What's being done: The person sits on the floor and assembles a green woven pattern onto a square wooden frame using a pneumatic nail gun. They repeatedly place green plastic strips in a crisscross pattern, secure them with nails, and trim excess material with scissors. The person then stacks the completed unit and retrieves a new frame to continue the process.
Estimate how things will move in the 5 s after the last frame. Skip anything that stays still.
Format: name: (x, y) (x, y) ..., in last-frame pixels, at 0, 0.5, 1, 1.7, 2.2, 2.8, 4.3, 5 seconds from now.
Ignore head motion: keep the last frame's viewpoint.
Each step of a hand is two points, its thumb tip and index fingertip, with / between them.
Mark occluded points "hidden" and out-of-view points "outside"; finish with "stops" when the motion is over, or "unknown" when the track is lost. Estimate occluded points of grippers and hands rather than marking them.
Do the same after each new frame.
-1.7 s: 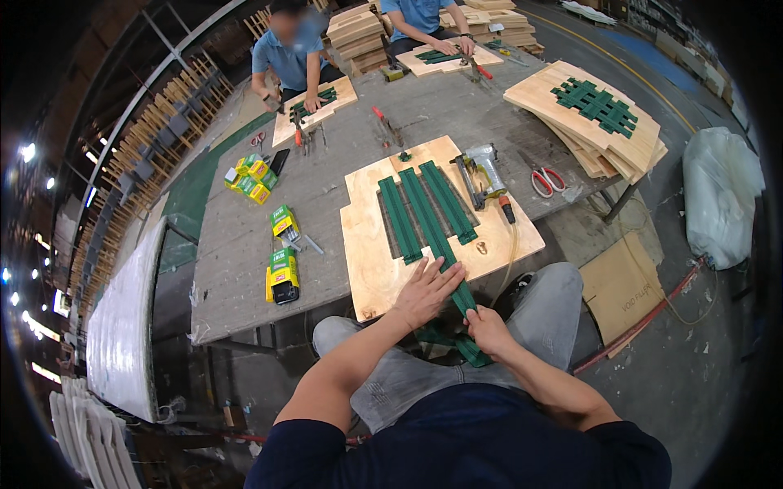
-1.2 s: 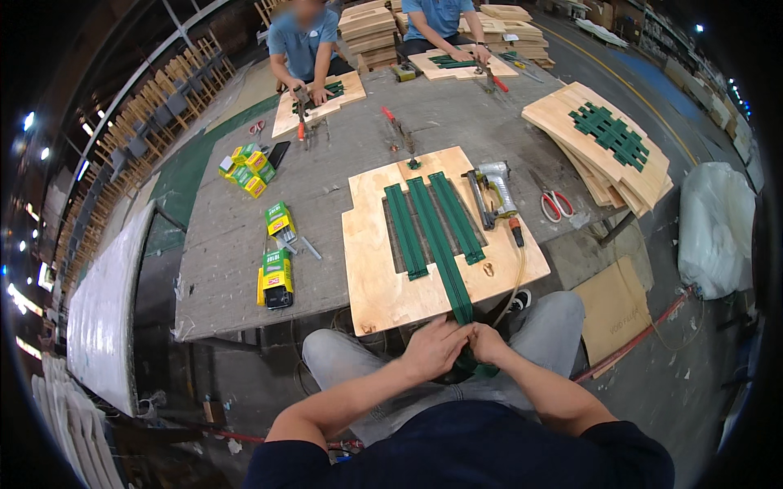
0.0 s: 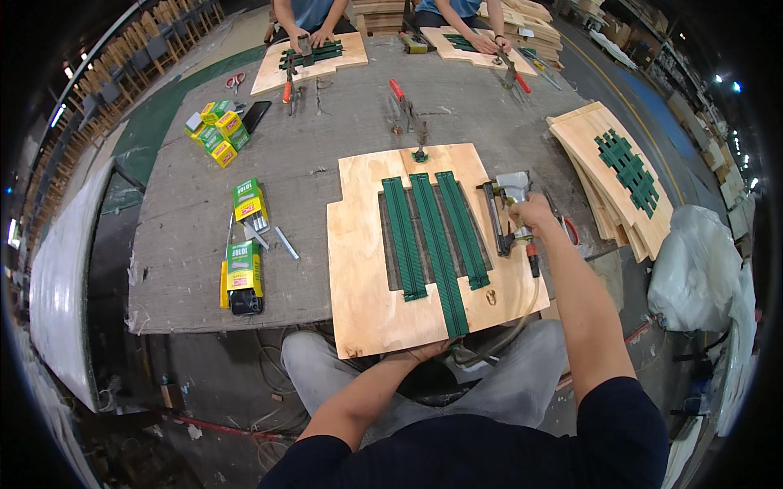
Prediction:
long green webbing strap: (454, 315) (455, 314) (451, 310) (453, 320) (414, 298) (414, 300) (425, 305) (414, 308)
pneumatic staple gun: (511, 208) (485, 308) (462, 317) (504, 321) (482, 320) (467, 319) (562, 269) (562, 269)
red-handled scissors: (565, 222) (565, 222) (565, 222) (565, 222) (565, 222) (565, 222) (557, 221) (480, 285)
left hand: (460, 327)/(455, 306) (455, 321)/(449, 301) (449, 321)/(443, 302) (464, 335)/(470, 341) (432, 241)/(437, 252) (437, 241)/(442, 251) (431, 264)/(438, 276) (419, 246)/(426, 268)
right hand: (508, 211)/(514, 204) (477, 292)/(478, 290) (453, 307)/(459, 304) (490, 299)/(495, 292) (459, 301)/(463, 291) (449, 305)/(458, 293) (554, 223)/(559, 206) (480, 297)/(475, 269)

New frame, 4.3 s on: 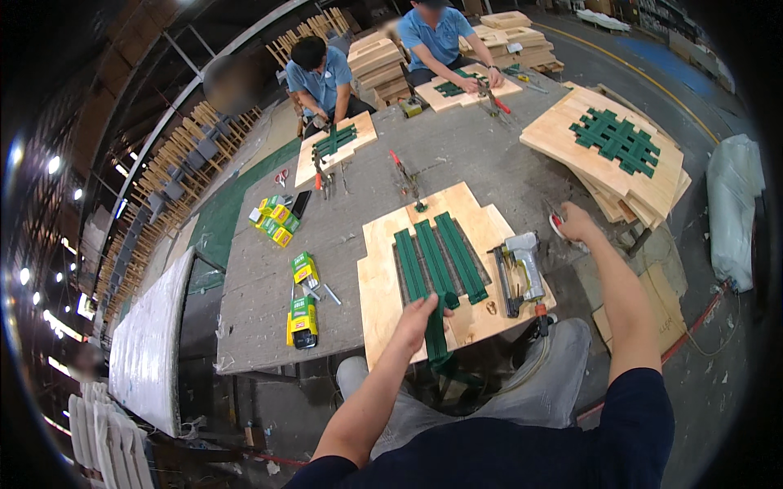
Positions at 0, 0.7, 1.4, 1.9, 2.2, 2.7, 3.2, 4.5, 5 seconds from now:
plywood seat frame: (443, 264) (443, 264) (443, 264) (443, 264) (443, 264) (443, 264) (443, 264) (453, 270) (426, 290)
long green webbing strap: (436, 328) (421, 329) (395, 340) (415, 369) (399, 339) (392, 326) (400, 318) (431, 328) (435, 378)
pneumatic staple gun: (520, 271) (520, 271) (520, 271) (510, 268) (512, 261) (519, 212) hidden (538, 219) (538, 219)
red-handled scissors: (559, 225) (479, 303) (547, 222) (550, 225) (550, 225) hidden hidden hidden hidden
red-handled toggle clamp: (406, 178) (406, 178) (406, 178) (406, 178) (406, 178) (406, 178) (407, 177) (384, 166) (384, 166)
left hand: (433, 293)/(445, 302) (416, 280)/(427, 296) (390, 335)/(401, 330) (406, 362)/(419, 353) (394, 335)/(406, 321) (383, 280)/(384, 262) (399, 291)/(401, 265) (431, 311)/(445, 306) (446, 383)/(456, 389)
right hand: (557, 228)/(561, 210) (484, 314)/(477, 291) (544, 224)/(552, 207) (514, 275)/(529, 267) (521, 263)/(532, 242) (536, 210)/(542, 199) (396, 150)/(401, 146) (541, 278)/(554, 276) (524, 303)/(511, 303)

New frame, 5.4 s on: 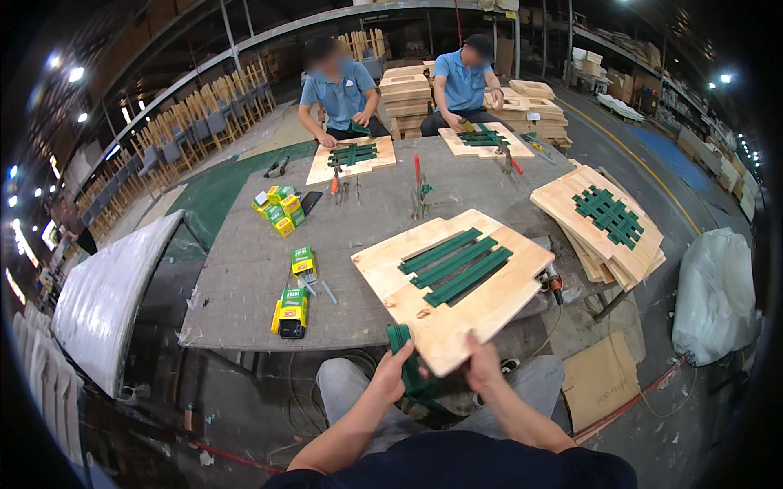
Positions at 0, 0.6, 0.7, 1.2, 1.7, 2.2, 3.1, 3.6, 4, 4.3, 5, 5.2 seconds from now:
plywood seat frame: (455, 271) (439, 292) (442, 291) (448, 290) stops
long green webbing strap: (407, 361) (375, 371) (374, 369) (380, 369) (388, 323) (390, 336) (327, 329) (340, 328) (389, 377) (418, 360) (421, 331) (444, 338)
red-handled toggle clamp: (418, 188) (418, 188) (418, 188) (418, 188) (418, 188) (427, 209) stops
left hand: (409, 341)/(419, 344) (392, 381)/(385, 361) (391, 380)/(386, 363) (386, 375)/(378, 354) (383, 331)/(379, 305) (387, 338)/(383, 317) (330, 321)/(338, 316) (324, 287)/(359, 272) (363, 354)/(398, 349) (393, 362)/(390, 333) (406, 289)/(413, 292) (436, 301)/(433, 300)
right hand: (471, 330)/(459, 330) (458, 345)/(454, 357) (459, 346)/(453, 358) (459, 350)/(452, 367) (431, 179)/(432, 168) (397, 178)/(410, 173) (463, 321)/(457, 317) (411, 394)/(408, 361) (428, 352)/(427, 358) (453, 385)/(445, 388) (439, 375)/(437, 380) (456, 381)/(453, 384)

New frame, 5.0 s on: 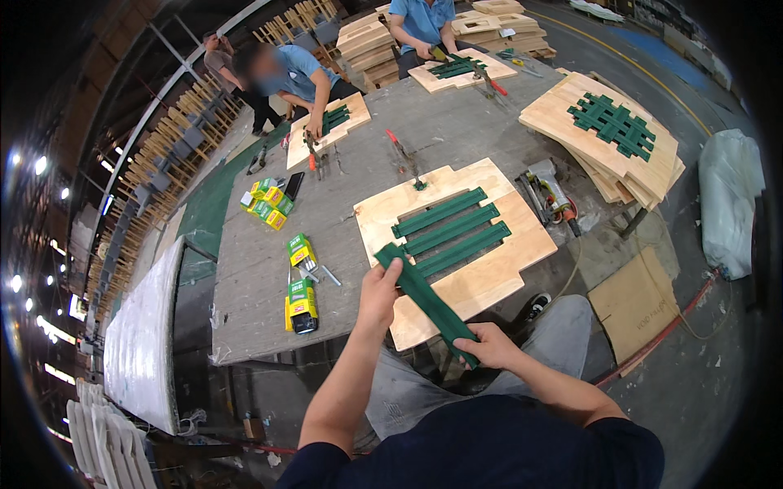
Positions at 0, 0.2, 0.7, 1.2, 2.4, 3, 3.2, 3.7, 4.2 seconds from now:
long green webbing strap: (426, 300) (456, 297) (440, 269) (437, 262) (429, 267) (432, 240) (431, 241) (439, 247) (447, 254)
left hand: (398, 258)/(407, 258) (438, 260)/(436, 258) (441, 262)/(436, 261) (438, 254)/(434, 257) (419, 215)/(415, 216) (411, 208)/(408, 195) (411, 205)/(408, 208) (408, 206)/(411, 213) (408, 212)/(407, 214)
right hand: (455, 342)/(455, 347) (477, 342)/(476, 345) (447, 279)/(437, 278) (449, 246)/(437, 257) (434, 204)/(422, 212) (434, 281)/(431, 275) (436, 296)/(434, 289) (428, 212)/(426, 206) (421, 212)/(420, 207)

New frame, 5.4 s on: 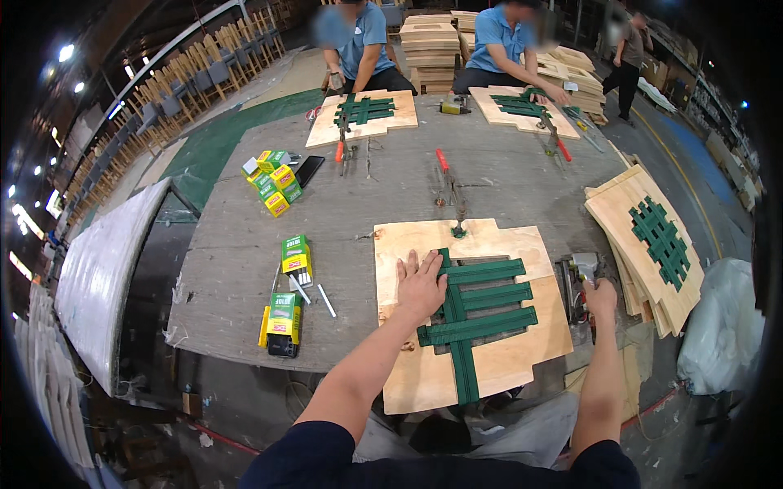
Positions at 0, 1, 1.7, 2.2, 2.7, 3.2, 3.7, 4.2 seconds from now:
long green webbing strap: (456, 315) (462, 336) (462, 338) (464, 343) (463, 363) (460, 362) (454, 396) (460, 373)
pneumatic staple gun: (581, 284) (465, 261) (449, 257) (449, 260) (474, 270) (525, 267) (528, 274) (528, 274)
left hand: (446, 276)/(439, 254) (444, 277)/(439, 253) (436, 278)/(435, 264) (433, 278)/(433, 266) (442, 367)/(454, 364) (470, 407)/(460, 386) (466, 448)/(477, 447) (434, 417)/(441, 396)
right hand: (588, 280)/(599, 280) (455, 249)/(460, 248) (436, 252)/(442, 251) (438, 257)/(444, 257) (452, 255)/(460, 252) (518, 244)/(518, 252) (500, 308)/(493, 329) (460, 378)/(452, 384)

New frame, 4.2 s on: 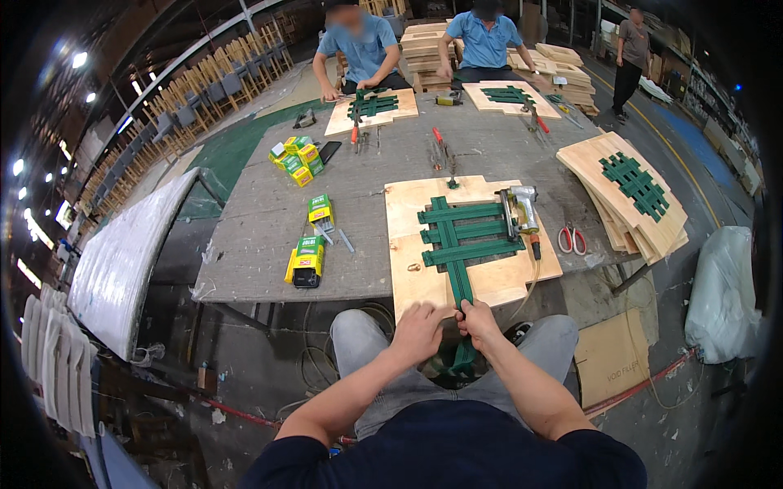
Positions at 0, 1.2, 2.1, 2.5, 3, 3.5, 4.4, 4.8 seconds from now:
long green webbing strap: (461, 291) (448, 285) (462, 303) (461, 305) (461, 299) (468, 300) (461, 302) (439, 296)
pneumatic staple gun: (520, 213) (520, 213) (520, 213) (519, 216) (513, 255) (483, 307) (509, 305) (483, 296)
left hand: (441, 334)/(446, 313) (451, 319)/(464, 299) (469, 325)/(473, 326) (465, 317)/(468, 313) (465, 311)/(468, 304) (462, 314)/(459, 298) (463, 301)/(470, 308) (446, 242)/(455, 253)
right hand: (462, 299)/(455, 307) (461, 327)/(457, 336) (470, 336)/(468, 341) (523, 214)/(534, 212) (509, 238)/(515, 243) (461, 293)/(466, 295) (492, 294)/(495, 293) (466, 288)/(472, 288)

